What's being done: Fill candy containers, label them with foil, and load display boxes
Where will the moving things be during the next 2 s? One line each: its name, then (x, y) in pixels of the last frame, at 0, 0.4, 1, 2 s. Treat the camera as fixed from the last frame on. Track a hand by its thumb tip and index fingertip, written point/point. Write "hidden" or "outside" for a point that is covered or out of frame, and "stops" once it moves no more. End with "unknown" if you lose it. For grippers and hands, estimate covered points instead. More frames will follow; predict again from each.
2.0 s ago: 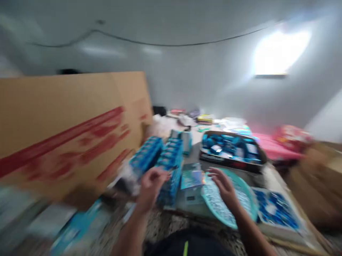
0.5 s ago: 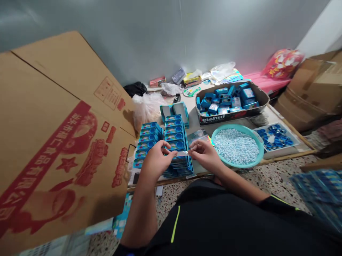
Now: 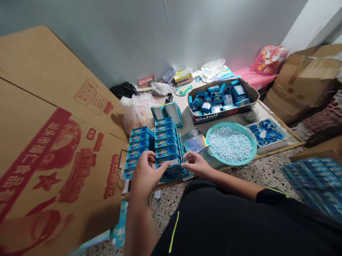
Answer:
holographic foil sticker sheet: (196, 144) (194, 143) (206, 151) (227, 194)
left hand: (169, 162)/(157, 157) (160, 190)/(159, 197) (174, 185)/(180, 184) (195, 177)/(201, 171)
right hand: (181, 165)/(184, 160) (204, 146)/(207, 139) (217, 149)/(214, 148) (252, 163)/(249, 158)

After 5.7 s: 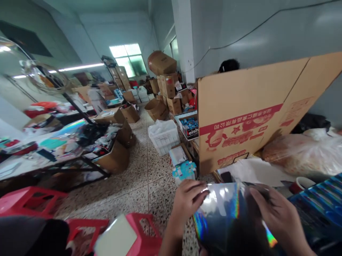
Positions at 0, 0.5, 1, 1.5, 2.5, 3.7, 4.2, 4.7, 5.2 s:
holographic foil sticker sheet: (232, 217) (215, 193) outside outside hidden hidden hidden hidden hidden
small foil label strip: hidden hidden (279, 225) outside outside hidden hidden outside outside
left hand: (207, 194)/(209, 188) (195, 214)/(195, 210) (303, 234)/(294, 231) outside outside outside outside outside outside
right hand: (252, 191)/(250, 189) (237, 179)/(236, 179) unknown

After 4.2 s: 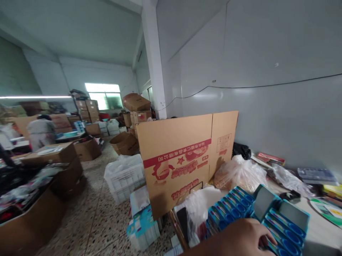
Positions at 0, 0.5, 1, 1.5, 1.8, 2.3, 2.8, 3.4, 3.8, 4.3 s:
small foil label strip: hidden outside (285, 251) (284, 252) (284, 252) (286, 252) (287, 253) (287, 253) (291, 252) (296, 251)
left hand: outside/(279, 249) outside/(278, 252) outside/(275, 242) (265, 243)/(264, 244) (265, 243)/(263, 245) (266, 242)/(262, 245) (265, 242)/(262, 245) (266, 242)/(263, 246) (267, 242)/(266, 248) (266, 240)/(267, 245)

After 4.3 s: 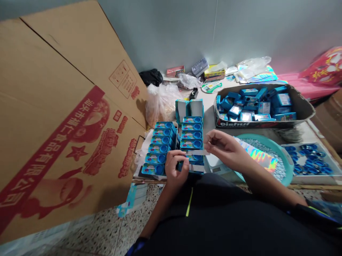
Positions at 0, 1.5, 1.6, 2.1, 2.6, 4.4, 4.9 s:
left hand: (185, 159)/(187, 162) (186, 163)/(187, 159) (189, 162)/(185, 149) (192, 149)/(195, 142) (190, 151)/(193, 136) unknown
right hand: (204, 145)/(207, 147) (210, 151)/(216, 164) (209, 153)/(214, 166) (207, 150)/(213, 163) (202, 152)/(210, 164) (250, 148)/(242, 140) (281, 151)/(262, 142)

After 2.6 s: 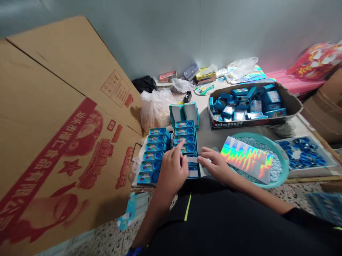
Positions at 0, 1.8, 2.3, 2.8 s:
holographic foil sticker sheet: (247, 159) (247, 159) (247, 159) (222, 152)
right hand: (197, 156)/(205, 167) (241, 149)/(233, 141) (269, 151)/(252, 142) (281, 148)/(271, 143)

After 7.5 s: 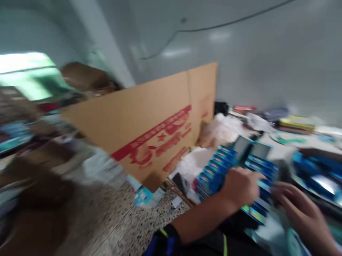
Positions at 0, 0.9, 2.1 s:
small foil label strip: (265, 186) (266, 178) (262, 179)
left hand: (257, 185)/(265, 181) (255, 170)/(259, 161) (251, 169)/(260, 167)
right hand: (262, 183)/(260, 180) (277, 180)/(273, 177) (274, 181)/(272, 178)

